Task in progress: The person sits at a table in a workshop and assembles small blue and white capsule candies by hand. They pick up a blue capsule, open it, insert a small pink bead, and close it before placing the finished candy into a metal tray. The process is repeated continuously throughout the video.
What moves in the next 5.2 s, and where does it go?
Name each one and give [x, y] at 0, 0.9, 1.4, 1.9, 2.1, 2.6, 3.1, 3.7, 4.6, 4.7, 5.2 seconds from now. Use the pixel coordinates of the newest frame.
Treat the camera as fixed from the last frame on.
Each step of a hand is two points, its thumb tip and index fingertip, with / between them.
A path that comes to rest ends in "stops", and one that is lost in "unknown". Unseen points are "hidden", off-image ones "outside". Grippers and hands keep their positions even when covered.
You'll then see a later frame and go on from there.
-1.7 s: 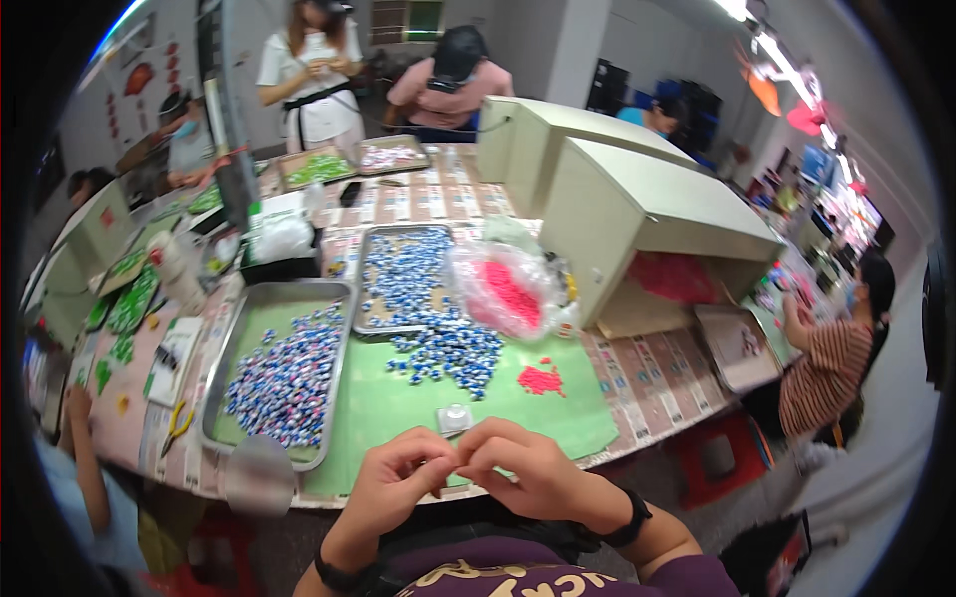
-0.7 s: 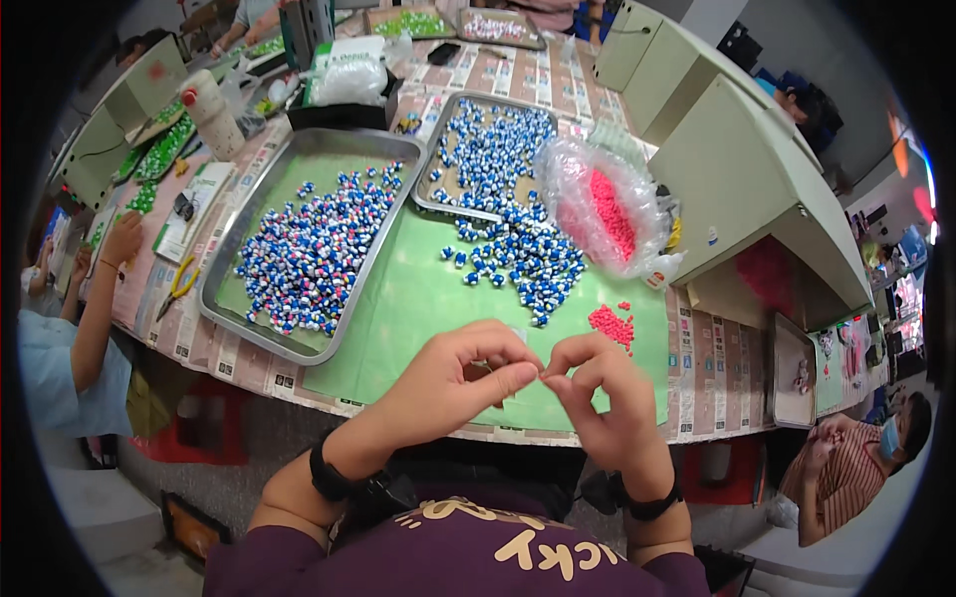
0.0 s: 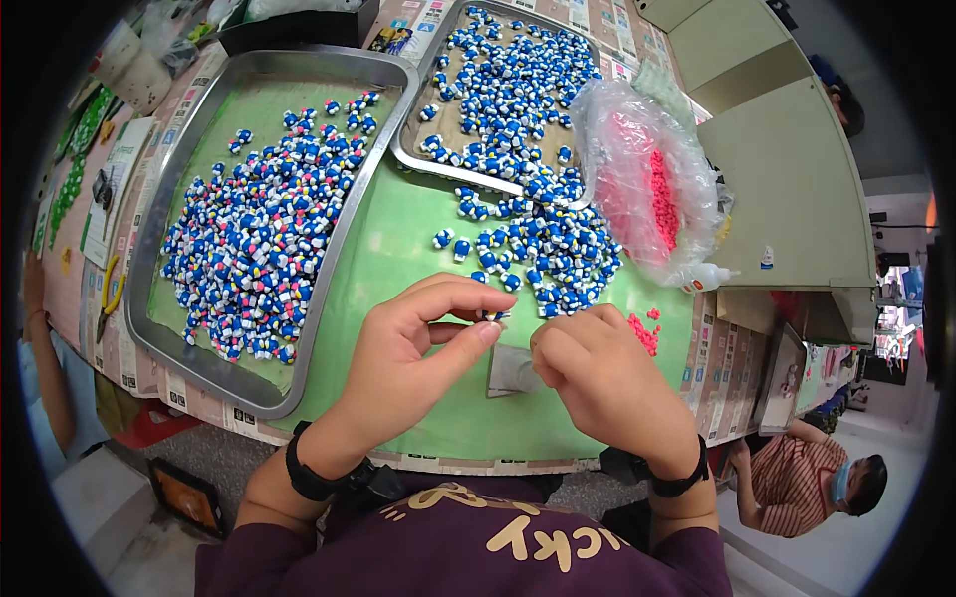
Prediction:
blue and white capsule: [494, 315] [577, 343] [532, 355] hidden hidden hidden hidden hidden hidden hidden hidden
blue and white capsule: [442, 239] [442, 239] [442, 239] [442, 239] [442, 239] [443, 240] hidden hidden [482, 296] [488, 301] [561, 320]
small pink bead: hidden hidden hidden hidden hidden hidden hidden [583, 377] [585, 358] [585, 357] [586, 345]
left hand: [490, 334]/[505, 298] [563, 369]/[569, 340] [503, 358]/[510, 353] [294, 251]/[282, 221] [440, 260]/[450, 232] [450, 254]/[459, 226] [545, 352]/[565, 334] [568, 376]/[575, 364] [485, 317]/[500, 276] [490, 322]/[501, 278] [549, 348]/[546, 304]
right hand: [564, 370]/[558, 371] [584, 358]/[623, 374] [616, 356]/[667, 351] [632, 350]/[640, 351] [628, 352]/[632, 353] [622, 355]/[620, 353] [630, 362]/[635, 364] [591, 383]/[618, 391] [563, 375]/[562, 375] [562, 375]/[563, 375] [592, 347]/[632, 369]

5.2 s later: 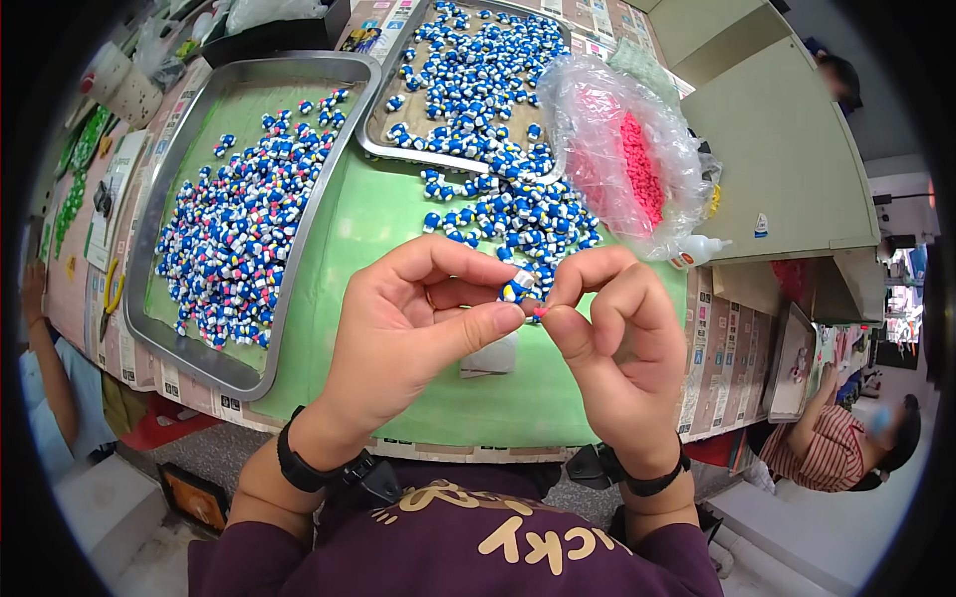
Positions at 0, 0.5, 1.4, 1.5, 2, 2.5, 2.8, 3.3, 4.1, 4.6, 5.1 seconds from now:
blue and white capsule: [442, 259] [442, 259] [442, 259] [442, 259] [440, 263] hidden hidden hidden [450, 278] [509, 287] [526, 296]
small pink bead: hidden hidden hidden hidden hidden hidden hidden [558, 339] [542, 319] [529, 305] hidden
left hand: [503, 319]/[497, 272] [495, 337]/[497, 306] [333, 258]/[333, 237] [410, 275]/[412, 250] [444, 274]/[443, 257] [524, 313]/[550, 307] [554, 332]/[567, 329] [534, 333]/[550, 321] [446, 293]/[454, 247] [497, 314]/[496, 263] [502, 327]/[516, 302]
right hand: [547, 315]/[593, 337] [521, 322]/[560, 329] [651, 295]/[651, 291] [646, 294]/[649, 290] [639, 294]/[645, 292] [601, 345]/[621, 340] [580, 348]/[604, 349] [571, 344]/[604, 335] [525, 347]/[530, 338] [546, 306]/[595, 315] [536, 313]/[582, 317]

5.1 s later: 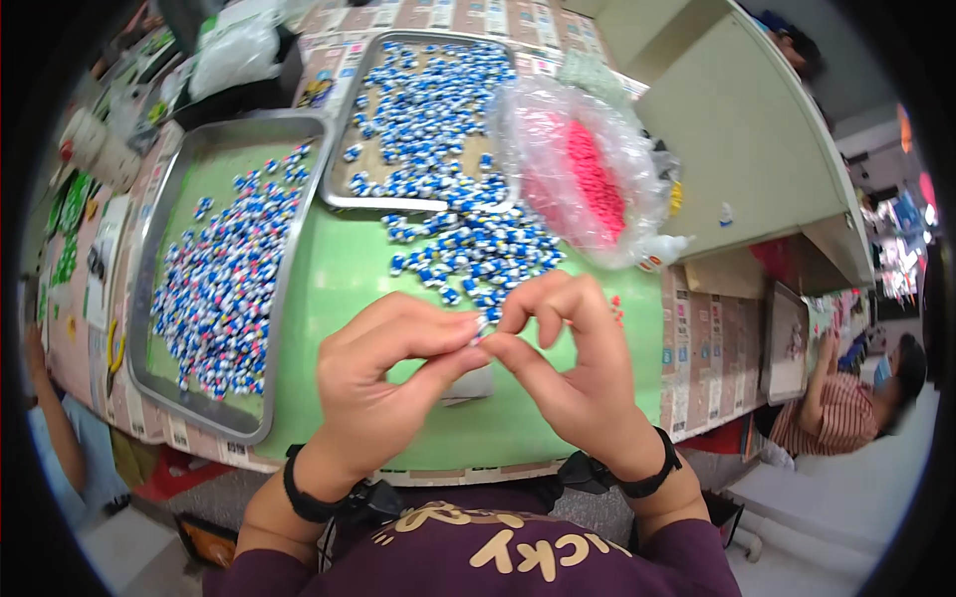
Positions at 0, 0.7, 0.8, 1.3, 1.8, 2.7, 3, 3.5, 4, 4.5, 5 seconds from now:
blue and white capsule: hidden hidden hidden hidden [421, 277] hidden hidden [427, 317] [466, 323] [479, 327] [271, 315]
small pink bead: hidden hidden hidden hidden hidden [524, 345] [512, 346] [496, 342] [477, 337] hidden hidden
left hand: [468, 356]/[473, 332] [200, 311]/[191, 288] [282, 304]/[275, 276] [427, 296]/[438, 269] [434, 289]/[432, 273] [507, 355]/[513, 341] [485, 354]/[495, 331] [421, 330]/[428, 298] [461, 346]/[446, 308] [476, 357]/[462, 330] [277, 320]/[259, 316]
right hand: [495, 340]/[537, 339] [622, 301]/[626, 298] [622, 299]/[625, 297] [599, 323]/[604, 317] [575, 342]/[588, 337] [534, 351]/[571, 351] [524, 347]/[562, 348] [504, 367]/[490, 370] [495, 333]/[545, 346] [490, 337]/[538, 351] [642, 288]/[661, 291]

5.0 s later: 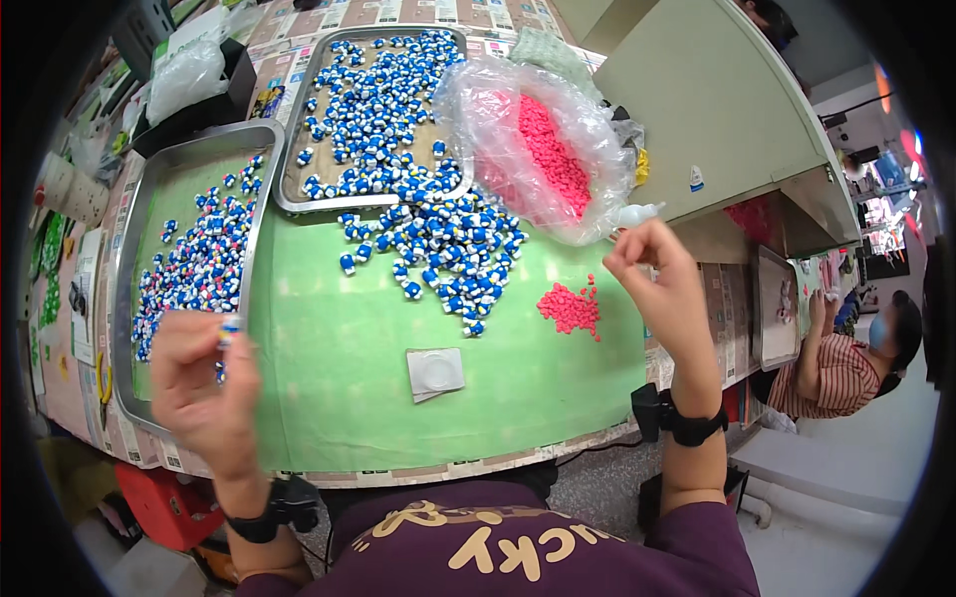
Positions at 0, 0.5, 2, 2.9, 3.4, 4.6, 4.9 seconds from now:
blue and white capsule: [348, 264] [348, 264] hidden [361, 313] [431, 318] [181, 320] hidden
small pink bead: hidden hidden [480, 344] [460, 334] [449, 329] hidden hidden
left hand: [236, 336]/[217, 334] [304, 279]/[297, 252] [469, 366]/[464, 348] [357, 326]/[360, 296] [429, 345]/[408, 307] [190, 320]/[180, 318] [245, 292]/[237, 272]
right hand: [610, 262]/[630, 263] [596, 270]/[600, 267] [486, 351]/[541, 350] [474, 363]/[457, 366] [470, 323]/[499, 339] [608, 276]/[613, 271] [595, 280]/[599, 276]

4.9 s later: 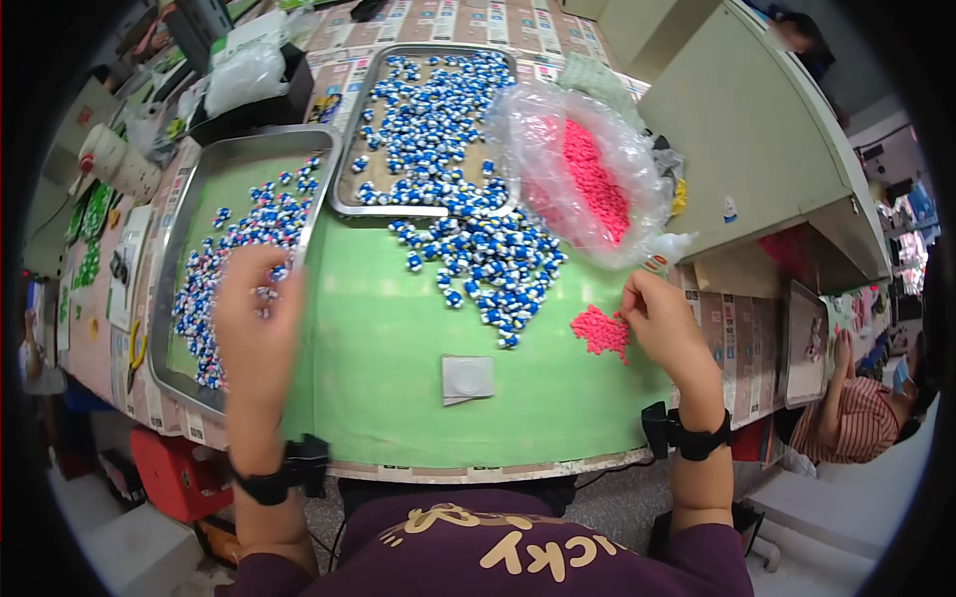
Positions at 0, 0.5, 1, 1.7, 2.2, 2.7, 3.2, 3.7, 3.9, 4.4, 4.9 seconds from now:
blue and white capsule: [453, 298] hidden hidden hidden hidden [389, 290] [469, 301] [471, 322] [462, 347] hidden hidden
small pink bead: hidden hidden hidden hidden hidden hidden [489, 315] [470, 343] [463, 353] hidden hidden
left hand: [297, 282]/[290, 262] [454, 315]/[453, 302] [476, 324]/[490, 308] [479, 340]/[477, 325] [457, 337]/[467, 313] [391, 306]/[395, 264] [464, 327]/[452, 280] [468, 344]/[463, 317] [452, 361]/[446, 337] [245, 309]/[221, 284] [286, 342]/[281, 292]
right hand: [630, 305]/[634, 301] [616, 322]/[614, 313] [542, 350]/[547, 349] [507, 336]/[532, 343] [516, 348]/[537, 346] [503, 368]/[495, 368] [500, 317]/[546, 330] [483, 328]/[528, 326] [506, 337]/[565, 306] [671, 283]/[693, 271] [663, 260]/[677, 236]

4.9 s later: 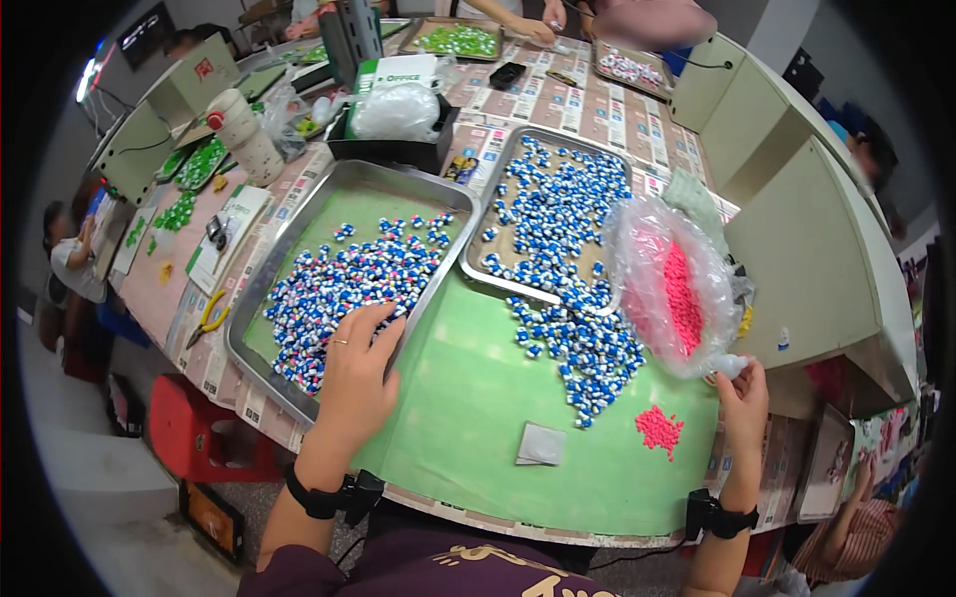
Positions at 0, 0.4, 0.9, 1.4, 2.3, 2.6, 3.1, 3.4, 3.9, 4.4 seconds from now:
small white glue bottle: [727, 367] [745, 371] [709, 399] [690, 419] [613, 444] [622, 437] [627, 431] [627, 430] [625, 435] [619, 436]
left hand: [386, 367]/[399, 323] [394, 363]/[391, 321] [332, 312]/[337, 272] [347, 373]/[349, 325] [525, 381]/[535, 353] [535, 360]/[542, 346] [526, 358]/[538, 345] [516, 369]/[529, 357] [511, 378]/[523, 366] [500, 373]/[508, 355]
right hand: [720, 375]/[736, 355] [735, 378]/[751, 366] [688, 413]/[715, 386] [668, 435]/[689, 405] [612, 462]/[619, 424] [610, 454]/[618, 416] [618, 445]/[627, 410] [619, 448]/[627, 408] [609, 454]/[619, 415] [613, 457]/[618, 418]

